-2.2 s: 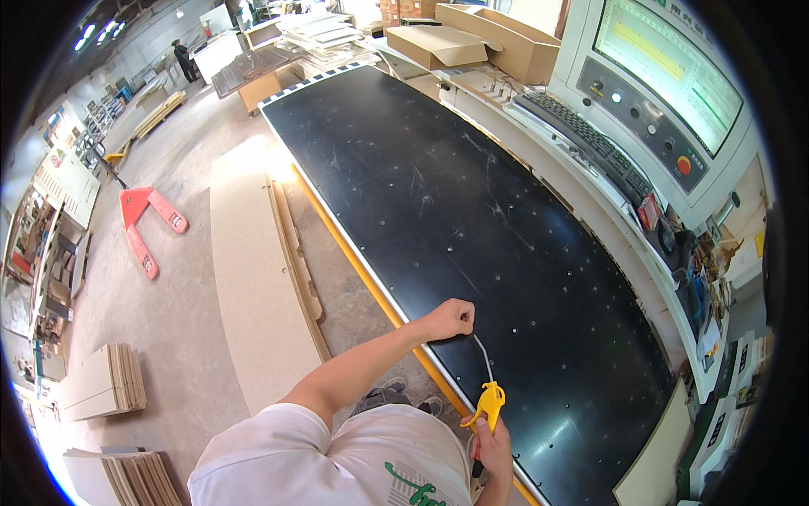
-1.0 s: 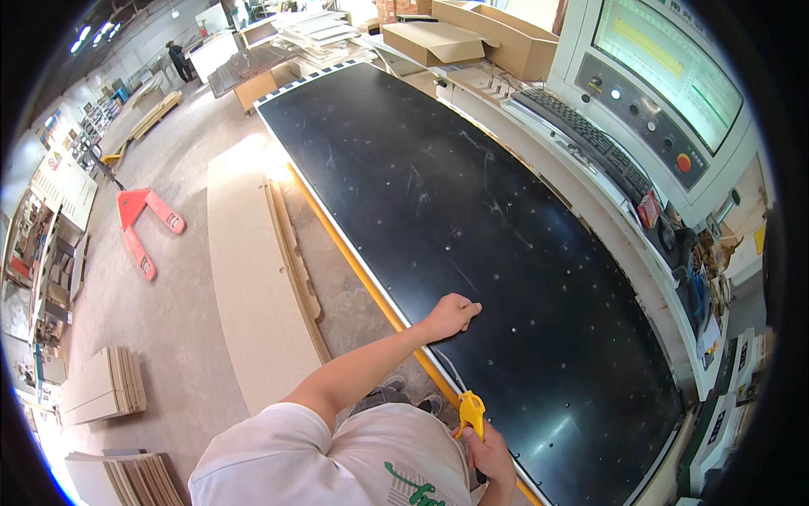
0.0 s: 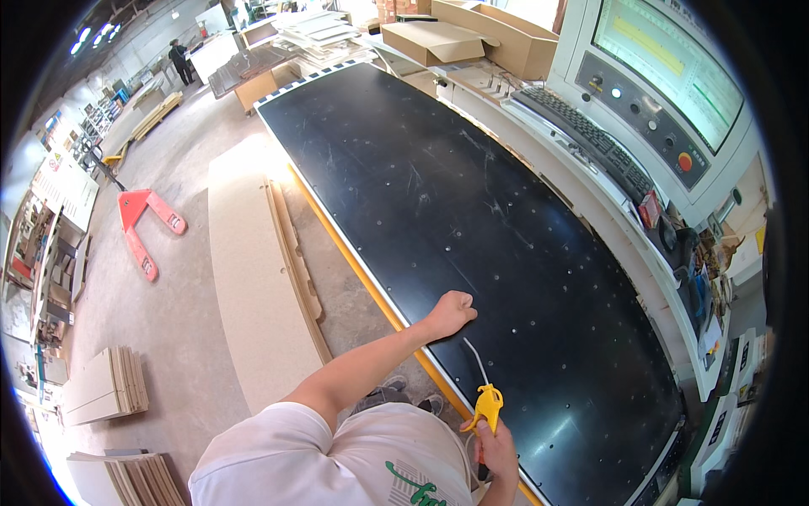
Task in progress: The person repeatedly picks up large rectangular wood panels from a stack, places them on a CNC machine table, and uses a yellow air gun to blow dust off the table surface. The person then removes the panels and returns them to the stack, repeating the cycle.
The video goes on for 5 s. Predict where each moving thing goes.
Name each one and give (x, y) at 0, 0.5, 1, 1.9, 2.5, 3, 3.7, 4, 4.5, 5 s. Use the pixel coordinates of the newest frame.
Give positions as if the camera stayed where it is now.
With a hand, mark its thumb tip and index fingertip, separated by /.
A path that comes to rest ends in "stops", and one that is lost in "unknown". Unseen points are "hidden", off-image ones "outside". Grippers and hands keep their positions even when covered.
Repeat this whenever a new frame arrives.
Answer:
yellow air gun: (488, 406) (503, 404) (504, 403) (488, 410) (580, 502) outside outside outside outside (653, 504)
left hand: (474, 312)/(458, 314) (476, 296)/(471, 307) (480, 300)/(472, 306) (482, 290)/(471, 299) (479, 295)/(463, 305) (536, 406)/(525, 401) (541, 452)/(535, 444) stops
right hand: (484, 420)/(476, 418) (507, 414)/(487, 417) (512, 414)/(484, 422) (495, 421)/(472, 429) (574, 504)/(559, 496) outside outside outside (657, 505)/outside (653, 499)/outside

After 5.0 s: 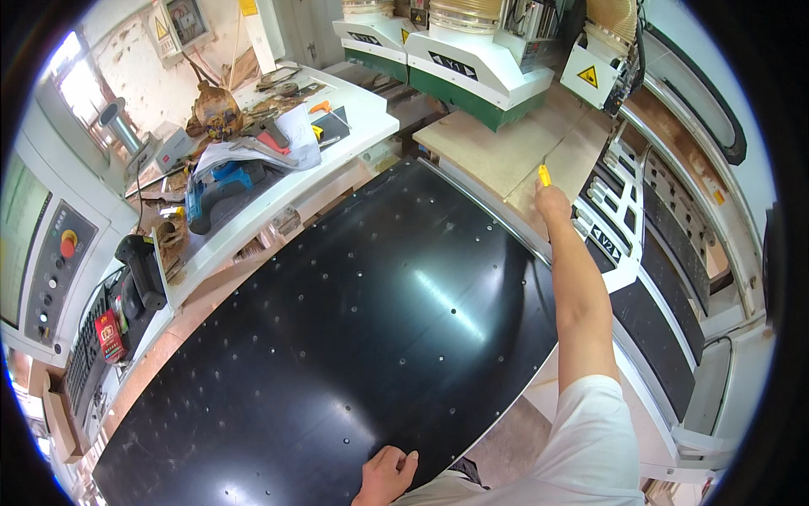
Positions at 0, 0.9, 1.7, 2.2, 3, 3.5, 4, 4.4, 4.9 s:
yellow air gun: (545, 177) (543, 179) (542, 182) (542, 183) (619, 285) hidden hidden hidden hidden
wood panel with long groove: (518, 145) (518, 145) (518, 145) (518, 145) (321, 313) (279, 353) (253, 400) (271, 456) (279, 480)
left hand: (415, 453)/(404, 462) (418, 455)/(405, 467) (415, 458)/(401, 467) (414, 457)/(400, 466) (304, 408)/(289, 402) (260, 425)/(251, 416) (287, 458)/(281, 451) outside outside
right hand: (538, 180)/(548, 194) (538, 182)/(546, 197) (536, 187)/(546, 201) (537, 187)/(546, 201) (612, 282)/(593, 293) (487, 395)/(489, 391) (545, 287)/(559, 274) (521, 303)/(539, 285) (544, 412)/(567, 378)

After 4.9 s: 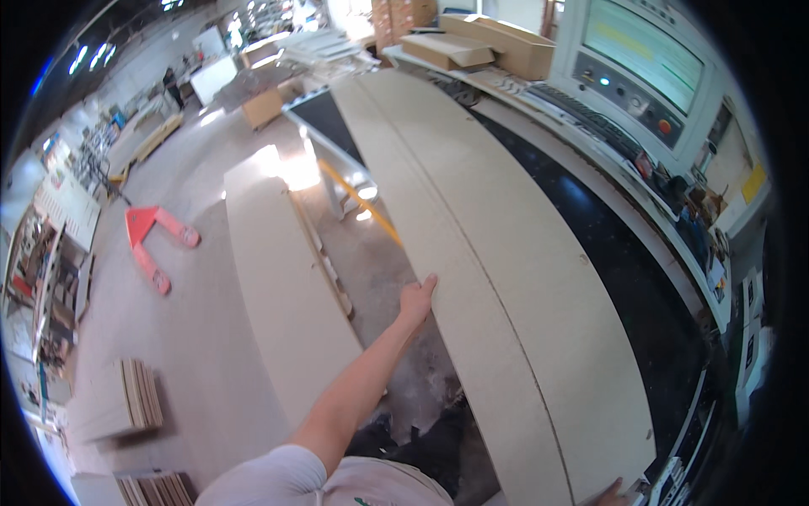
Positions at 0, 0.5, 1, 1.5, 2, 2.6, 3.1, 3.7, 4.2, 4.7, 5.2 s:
wood panel with long groove: (506, 278) (442, 297) (315, 342) (209, 386) (153, 393) (103, 402) stops
plain wood panel with hinge holes: (281, 285) (281, 285) (281, 285) (281, 285) (281, 285) (281, 285) (281, 285) (281, 285) (294, 347) (282, 351) (243, 391)
left hand: (433, 275)/(437, 292) (344, 364)/(349, 384) (244, 443)/(257, 457) (171, 462)/(182, 467) (142, 438)/(149, 436) (116, 423)/(125, 423) (157, 433)/(160, 438) (211, 414)/(210, 420) (296, 398)/(292, 411) (266, 409)/(265, 423) (259, 447)/(262, 459)
right hand: (626, 469)/(637, 479) (603, 466)/(618, 465) (571, 442)/(587, 433) (429, 387)/(458, 377) (203, 308)/(215, 311) (119, 354)/(124, 354) (152, 375)/(153, 372) (293, 430)/(300, 439) (376, 382)/(394, 373) (351, 418)/(358, 423) outside/(392, 505)

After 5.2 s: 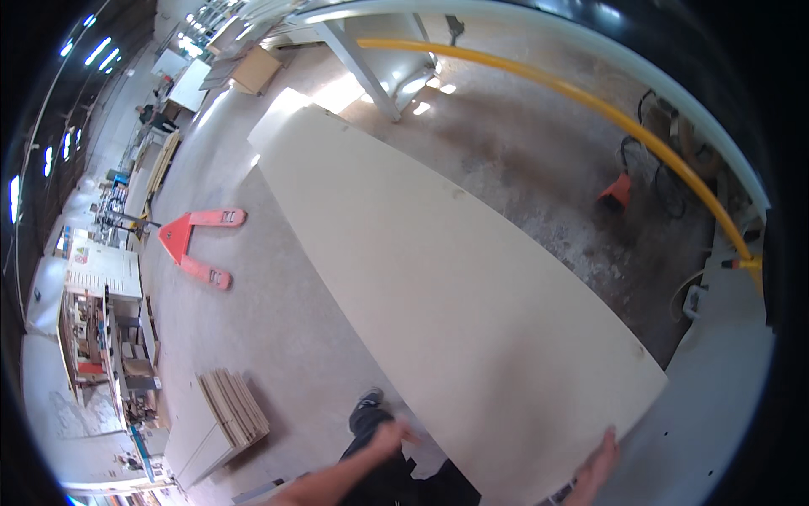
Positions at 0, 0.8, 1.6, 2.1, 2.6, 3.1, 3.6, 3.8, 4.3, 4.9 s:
plain wood panel with hinge holes: (436, 297) (609, 211) (667, 77) (707, 82) (705, 71) (603, 10) (605, 31) (599, 33) outside outside
left hand: (407, 416)/(412, 430) (409, 265)/(437, 269) (573, 67)/(583, 90) (541, 26)/(542, 49) (596, 30)/(603, 44) (621, 37)/(632, 53) (646, 52)/(657, 70) (648, 55)/(658, 75) (644, 48)/(651, 70) (642, 48)/(649, 69)

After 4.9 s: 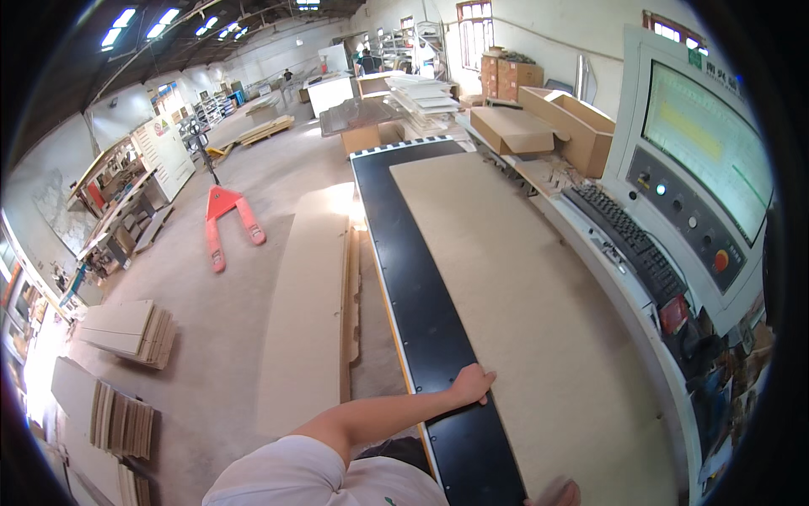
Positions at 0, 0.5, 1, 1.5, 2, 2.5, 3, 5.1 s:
plain wood panel with hinge holes: (537, 304) (520, 302) (530, 316) (541, 337) (543, 347) (579, 407) outside (568, 425)
left hand: (495, 373)/(484, 391) (499, 375)/(489, 392) (497, 402)/(493, 395) (493, 412)/(500, 390) (494, 408)/(495, 389) (488, 395)/(495, 376) (488, 387)/(493, 373) (495, 374)/(491, 362)
right hand: (532, 498)/(573, 481) outside/(563, 501) outside outside outside outside outside outside

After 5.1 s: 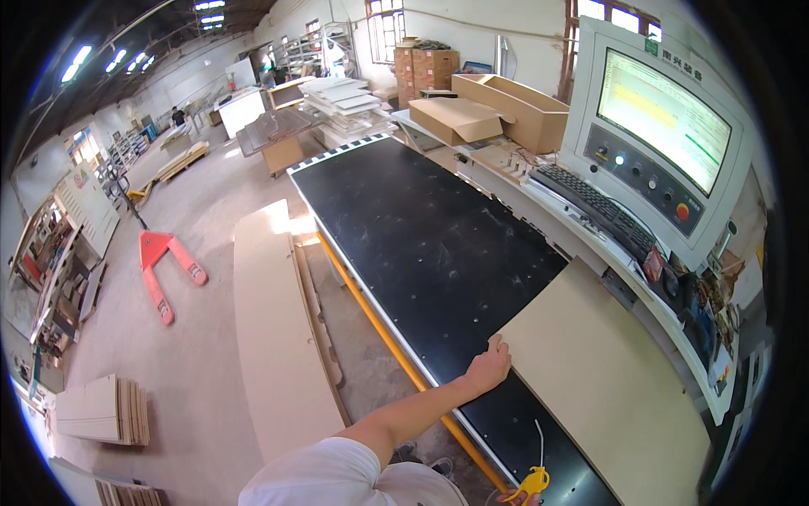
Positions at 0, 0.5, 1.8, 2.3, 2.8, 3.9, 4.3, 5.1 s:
yellow air gun: (533, 483) (522, 477) (505, 465) (529, 461) (539, 438) (553, 434) (562, 432) (565, 431)
left hand: (510, 358)/(503, 349) (513, 365)/(506, 364) (512, 376)/(496, 384) (524, 382)/(511, 385) (517, 375)/(512, 374) (579, 416)/(576, 422) unknown
right hand: (540, 491)/(514, 491) (527, 486)/(501, 489) (509, 477)/(486, 480) (530, 472)/(509, 478) (545, 447)/(523, 456) (558, 440)/(534, 450) (568, 439)/(543, 445) (571, 439)/(545, 444)

